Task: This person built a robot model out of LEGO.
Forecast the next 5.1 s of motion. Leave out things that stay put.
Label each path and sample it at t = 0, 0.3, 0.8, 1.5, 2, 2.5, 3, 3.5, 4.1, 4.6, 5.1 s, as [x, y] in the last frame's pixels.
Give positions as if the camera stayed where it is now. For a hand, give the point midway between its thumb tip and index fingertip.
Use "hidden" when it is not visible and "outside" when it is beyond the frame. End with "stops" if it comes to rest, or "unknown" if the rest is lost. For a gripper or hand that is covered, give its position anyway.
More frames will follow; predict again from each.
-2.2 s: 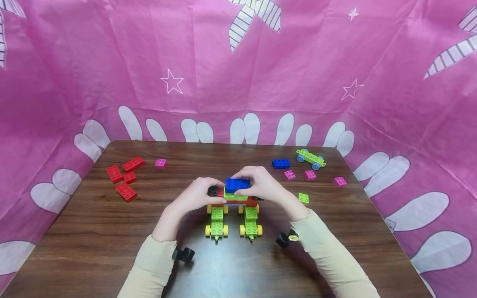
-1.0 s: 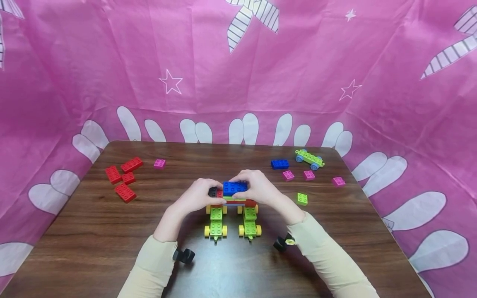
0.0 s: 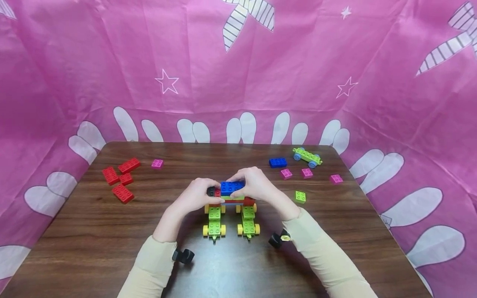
right hand: [232, 191] [232, 192] [232, 191] [232, 191] [232, 192] [232, 192] [233, 192] [232, 192] [232, 193] [231, 185] [256, 160]

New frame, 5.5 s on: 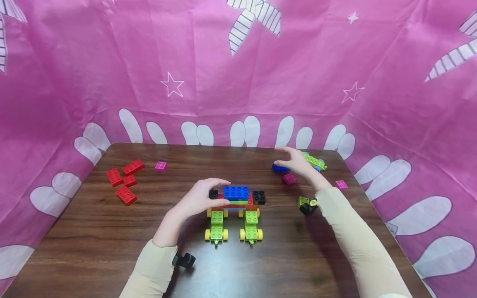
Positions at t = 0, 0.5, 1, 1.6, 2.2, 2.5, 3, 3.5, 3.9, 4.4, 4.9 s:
blue 2x4 LEGO brick: [281, 167] [281, 167] [279, 166] [279, 166] [279, 163] [277, 160] [267, 155] [254, 164] [241, 179] [236, 187] [236, 189]
right hand: [280, 155] [282, 161] [283, 166] [284, 166] [283, 163] [280, 160] [271, 156] [256, 165] [241, 181] [235, 189] [234, 191]

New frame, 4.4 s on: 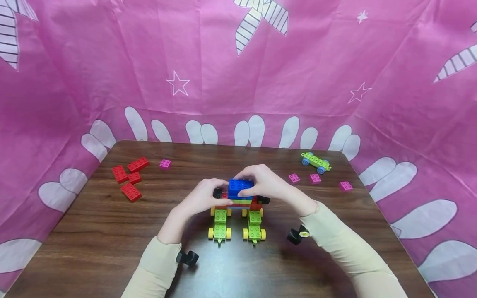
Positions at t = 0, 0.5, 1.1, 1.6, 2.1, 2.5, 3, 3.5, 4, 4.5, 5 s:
left hand: [236, 195] [237, 198] [235, 198] [237, 199] [236, 199] [236, 199] [236, 198] [233, 195] [227, 189] [205, 183] [167, 181]

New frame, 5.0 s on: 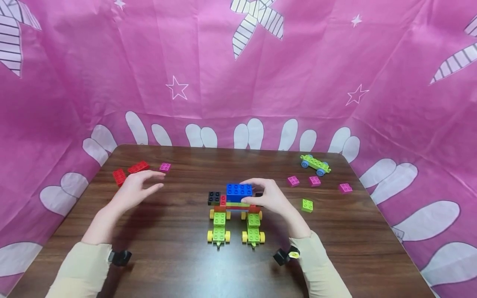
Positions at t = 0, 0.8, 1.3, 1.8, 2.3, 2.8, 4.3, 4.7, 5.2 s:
red 2x4 LEGO brick: [131, 195] [131, 195] [131, 196] [133, 197] [136, 199] [137, 200] [197, 178] [213, 178] [225, 184]
left hand: [165, 182] [135, 195] [135, 199] [138, 201] [143, 205] [143, 207] [205, 179] [223, 180] [236, 187]

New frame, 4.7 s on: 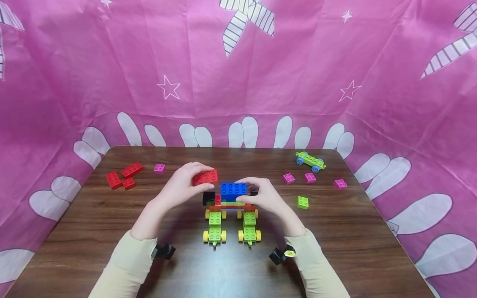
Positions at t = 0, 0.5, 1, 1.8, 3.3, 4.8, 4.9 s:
red 2x4 LEGO brick: [205, 178] [217, 184] [220, 185] stops
left hand: [217, 180] [229, 186] [232, 189] stops

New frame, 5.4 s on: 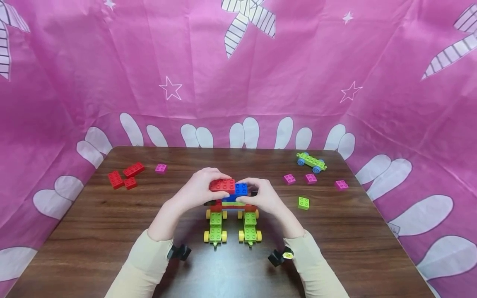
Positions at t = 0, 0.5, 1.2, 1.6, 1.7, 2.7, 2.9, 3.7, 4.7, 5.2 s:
red 2x4 LEGO brick: [116, 179] [116, 179] [116, 179] [116, 179] [116, 179] [116, 179] [116, 179] [114, 180] [110, 186] [109, 187]
left hand: [234, 189] [230, 184] [166, 168] [131, 167] [122, 168] [110, 178] [112, 180] [115, 182] [112, 190] [111, 189]

